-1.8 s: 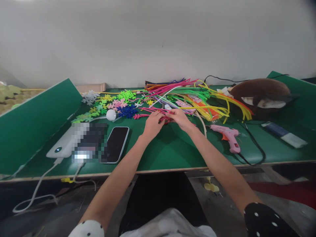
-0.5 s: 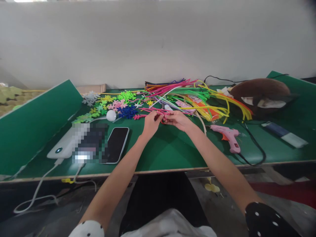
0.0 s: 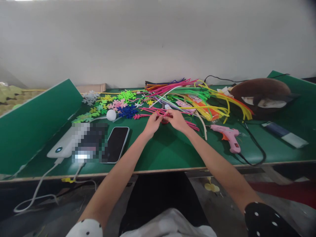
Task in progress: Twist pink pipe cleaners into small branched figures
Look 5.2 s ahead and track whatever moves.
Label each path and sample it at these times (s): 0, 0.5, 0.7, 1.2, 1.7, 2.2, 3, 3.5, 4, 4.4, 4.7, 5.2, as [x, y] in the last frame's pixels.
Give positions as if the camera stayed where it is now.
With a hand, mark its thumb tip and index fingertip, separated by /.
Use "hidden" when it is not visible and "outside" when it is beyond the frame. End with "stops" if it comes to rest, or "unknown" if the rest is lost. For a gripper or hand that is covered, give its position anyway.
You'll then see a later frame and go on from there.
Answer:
left hand: [162, 116]/[160, 119] [163, 118]/[163, 115] [164, 117]/[164, 119] [163, 118]/[164, 118] [163, 115]/[161, 120] [162, 117]/[164, 114] [164, 118]/[164, 116] [162, 121]/[162, 123] [163, 119]/[165, 120] [163, 118]/[163, 125] [164, 117]/[164, 119] [164, 118]/[165, 120]

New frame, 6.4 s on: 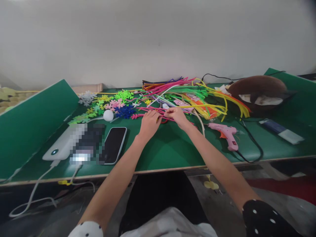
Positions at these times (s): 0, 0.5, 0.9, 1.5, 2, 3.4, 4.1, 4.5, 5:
left hand: [161, 117]/[161, 118] [161, 122]/[160, 125] [162, 119]/[162, 122] [161, 119]/[163, 121] [161, 124]/[162, 124] [165, 127]/[163, 127] [168, 121]/[166, 125] [167, 119]/[165, 124] [163, 118]/[160, 122]
right hand: [164, 115]/[165, 117] [164, 118]/[164, 120] [166, 114]/[167, 107] [164, 119]/[165, 112] [163, 119]/[164, 111] [163, 118]/[162, 111] [164, 113]/[165, 108] [165, 112]/[168, 107] [164, 112]/[166, 109]

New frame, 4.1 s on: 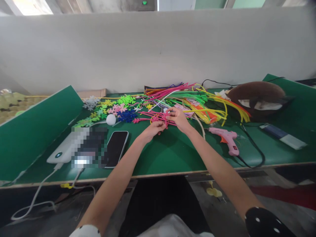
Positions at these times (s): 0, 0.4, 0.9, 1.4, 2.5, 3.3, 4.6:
small pink branched pipe cleaner figure: [161, 119] [161, 119] [161, 118] [147, 109] [139, 116] hidden hidden
left hand: [169, 125]/[167, 129] [168, 123]/[166, 128] [164, 122]/[161, 127] [149, 115]/[149, 119] [141, 115]/[143, 114] [149, 117]/[151, 116] [151, 120]/[152, 122]
right hand: [165, 118]/[166, 112] [166, 116]/[168, 111] [165, 117]/[167, 113] [166, 122]/[166, 121] [174, 113]/[168, 115] [176, 113]/[169, 111] [175, 114]/[169, 112]

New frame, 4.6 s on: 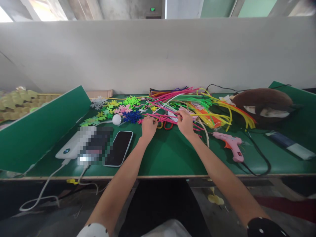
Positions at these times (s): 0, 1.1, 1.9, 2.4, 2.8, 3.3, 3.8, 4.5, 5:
long pink pipe cleaner: hidden [163, 112] [164, 110] [167, 104] [166, 97] [167, 108] [164, 111] stops
left hand: [155, 121]/[156, 124] [146, 114]/[142, 106] [143, 117]/[147, 118] [141, 117]/[144, 118] [157, 119]/[157, 121] [168, 123]/[166, 127] [170, 125]/[167, 129] [170, 125]/[169, 129] [170, 125]/[169, 132]
right hand: [180, 116]/[174, 114] [181, 116]/[174, 114] [182, 113]/[176, 111] [189, 109]/[185, 109] [172, 115]/[173, 117] [167, 121]/[169, 123] [166, 124]/[169, 126] stops

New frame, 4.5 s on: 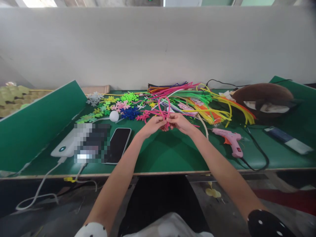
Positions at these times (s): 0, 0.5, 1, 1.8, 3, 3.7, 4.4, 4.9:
long pink pipe cleaner: [164, 109] [164, 108] [164, 107] [163, 107] [171, 118] [172, 126] [172, 117] [173, 121]
left hand: [168, 122]/[168, 126] [169, 121]/[168, 128] [170, 119]/[168, 127] [170, 122]/[169, 128] [171, 130]/[166, 134] [168, 138]/[163, 140] [168, 131]/[165, 135] [169, 133]/[164, 136]
right hand: [165, 120]/[168, 122] [166, 120]/[169, 122] [165, 118]/[169, 120] [166, 121]/[169, 121] [167, 123]/[172, 122] [178, 116]/[182, 114] [174, 111]/[171, 109] [179, 105]/[179, 105]

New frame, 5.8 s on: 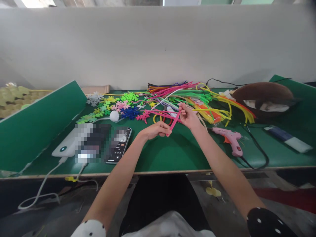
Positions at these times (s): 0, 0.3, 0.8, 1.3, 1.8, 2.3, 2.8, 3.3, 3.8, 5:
long pink pipe cleaner: [175, 120] [177, 117] [179, 111] [167, 115] [167, 117] [168, 117] [165, 116] [163, 118] [165, 116] [166, 117]
left hand: [173, 133]/[167, 137] [174, 130]/[171, 133] [173, 125]/[172, 127] [166, 119]/[168, 118] [160, 119]/[162, 121] [157, 119]/[159, 121] [156, 117]/[156, 121] [162, 121]/[164, 122] [163, 118]/[164, 118] [164, 118]/[165, 119]
right hand: [180, 102]/[182, 105] [185, 100]/[186, 102] [178, 105]/[178, 107] [170, 119]/[172, 122] [174, 117]/[177, 120] [179, 116]/[182, 120] [189, 106]/[188, 109] [166, 120]/[162, 122] [168, 118]/[166, 119] [168, 119]/[170, 120]

